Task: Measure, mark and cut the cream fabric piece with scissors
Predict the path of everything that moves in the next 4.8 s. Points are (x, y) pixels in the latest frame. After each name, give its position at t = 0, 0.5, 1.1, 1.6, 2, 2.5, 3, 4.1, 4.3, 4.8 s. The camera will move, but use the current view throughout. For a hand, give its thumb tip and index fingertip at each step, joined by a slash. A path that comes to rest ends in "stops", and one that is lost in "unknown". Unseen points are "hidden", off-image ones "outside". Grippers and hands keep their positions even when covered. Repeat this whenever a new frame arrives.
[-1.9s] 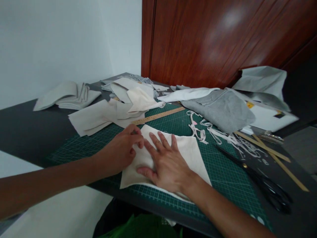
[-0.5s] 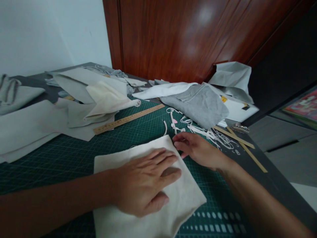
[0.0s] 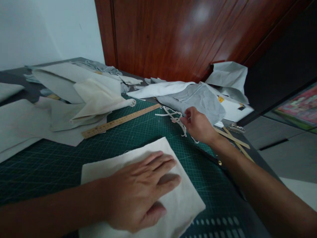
cream fabric piece: (141, 195) (141, 199) (140, 195) (141, 195) (142, 195) (142, 194) (143, 191) stops
left hand: (167, 214)/(183, 182) (168, 213)/(182, 182) (168, 213)/(180, 173) (163, 213)/(186, 175) (164, 213)/(187, 178) (181, 199)/(182, 174) (185, 209)/(190, 174) (187, 212)/(188, 168) (188, 211)/(183, 161) (185, 200)/(190, 161)
right hand: (179, 122)/(179, 120) (163, 155)/(171, 154) (165, 148)/(174, 152) (182, 163)/(188, 170) (187, 170)/(189, 164) (191, 173)/(194, 182) (169, 140)/(167, 134) (180, 145)/(181, 148) (183, 159)/(183, 158) (183, 168)/(191, 171)

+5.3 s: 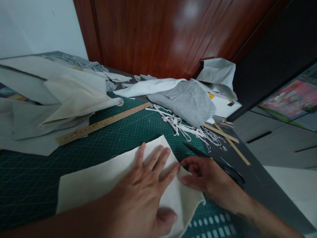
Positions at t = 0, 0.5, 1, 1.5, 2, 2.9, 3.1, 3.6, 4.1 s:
cream fabric piece: (131, 195) (131, 190) (129, 187) (128, 188) (128, 186) (129, 191) (130, 191) (133, 197) (132, 198)
left hand: (178, 217)/(181, 167) (172, 217)/(183, 173) (175, 216)/(184, 175) (177, 216)/(183, 172) (178, 212)/(178, 164) (177, 217)/(181, 171) (180, 218)/(181, 174) (175, 219)/(183, 173) (179, 220)/(183, 173)
right hand: (180, 178)/(181, 171) (164, 148)/(164, 146) (165, 156)/(171, 158) (169, 151)/(173, 156) (168, 159)/(171, 156) (185, 181)/(186, 177) (191, 193)/(180, 184) (164, 144)/(161, 138) (160, 149)/(168, 148)

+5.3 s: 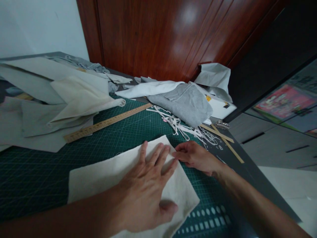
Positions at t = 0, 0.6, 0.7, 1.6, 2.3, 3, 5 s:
cream fabric piece: (134, 192) (134, 193) (133, 193) (134, 194) (134, 194) (142, 192) (118, 198)
wide wooden ruler: (109, 121) (109, 121) (109, 121) (109, 121) (109, 121) (109, 121) (162, 176)
left hand: (181, 207)/(180, 161) (173, 208)/(180, 163) (174, 208)/(180, 162) (175, 207)/(178, 162) (174, 206)/(180, 162) (186, 228)/(180, 164) unknown
right hand: (170, 153)/(177, 160) (172, 152)/(177, 158) (173, 155)/(176, 159) (182, 178)/(190, 186) (183, 181)/(183, 173) (192, 176)/(193, 176) (188, 194)/(184, 196)

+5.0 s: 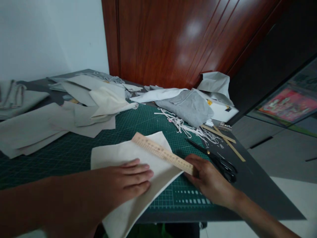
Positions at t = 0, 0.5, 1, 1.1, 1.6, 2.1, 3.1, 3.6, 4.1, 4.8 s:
cream fabric piece: (134, 172) (152, 149) (133, 181) (134, 181) (150, 181) (148, 179) (147, 178) (147, 174) stops
wide wooden ruler: (166, 155) (220, 114) (148, 126) (148, 127) (205, 158) (166, 161) (165, 162) (174, 160) (174, 163) (168, 167)
right hand: (187, 174)/(183, 174) (194, 132)/(196, 133) (160, 140)/(161, 134) (160, 141)/(161, 134) (192, 162)/(186, 163) (165, 180)/(160, 179) (179, 191)/(173, 173) (183, 186)/(181, 167) (179, 190)/(178, 167) (176, 159)/(176, 147)

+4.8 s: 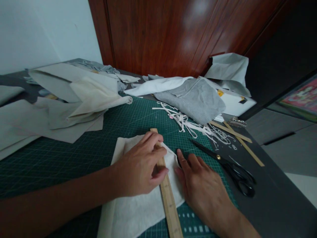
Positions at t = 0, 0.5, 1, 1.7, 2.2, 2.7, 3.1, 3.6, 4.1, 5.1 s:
cream fabric piece: (141, 190) (141, 187) (140, 186) (146, 181) (146, 176) (149, 177) (148, 177) (148, 174) stops
wide wooden ruler: (165, 187) (165, 183) (164, 184) (164, 178) (163, 182) (165, 185) (163, 183) (171, 181) (175, 179) (176, 174)
left hand: (165, 166)/(164, 161) (164, 164)/(163, 156) (164, 163)/(163, 150) (171, 171)/(173, 141) (172, 177)/(173, 139) (173, 177)/(166, 140) (169, 186)/(165, 134) (178, 189)/(171, 136) (183, 179)/(174, 133) (183, 181)/(175, 140)
right hand: (178, 168)/(177, 152) (183, 179)/(164, 165) (174, 160)/(166, 144) (178, 185)/(166, 169) (187, 198)/(173, 148) (191, 197)/(164, 134) (191, 197)/(169, 135) (190, 197)/(170, 133) (189, 195)/(172, 133) (186, 194)/(170, 143)

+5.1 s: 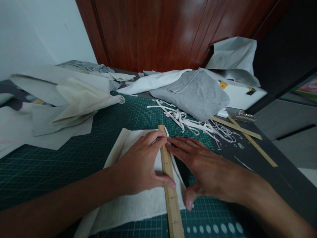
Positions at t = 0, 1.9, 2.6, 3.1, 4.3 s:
cream fabric piece: (138, 182) (134, 173) (135, 171) (135, 171) (138, 171)
wide wooden ruler: (169, 182) (166, 171) (167, 177) (167, 175) (167, 180)
left hand: (177, 190)/(170, 142) (168, 187)/(177, 145) (170, 188)/(171, 135) (168, 186)/(175, 135) (169, 187)/(170, 131)
right hand: (181, 204)/(164, 145) (137, 219)/(150, 139) (168, 209)/(167, 134) (144, 234)/(148, 137) (180, 198)/(168, 134)

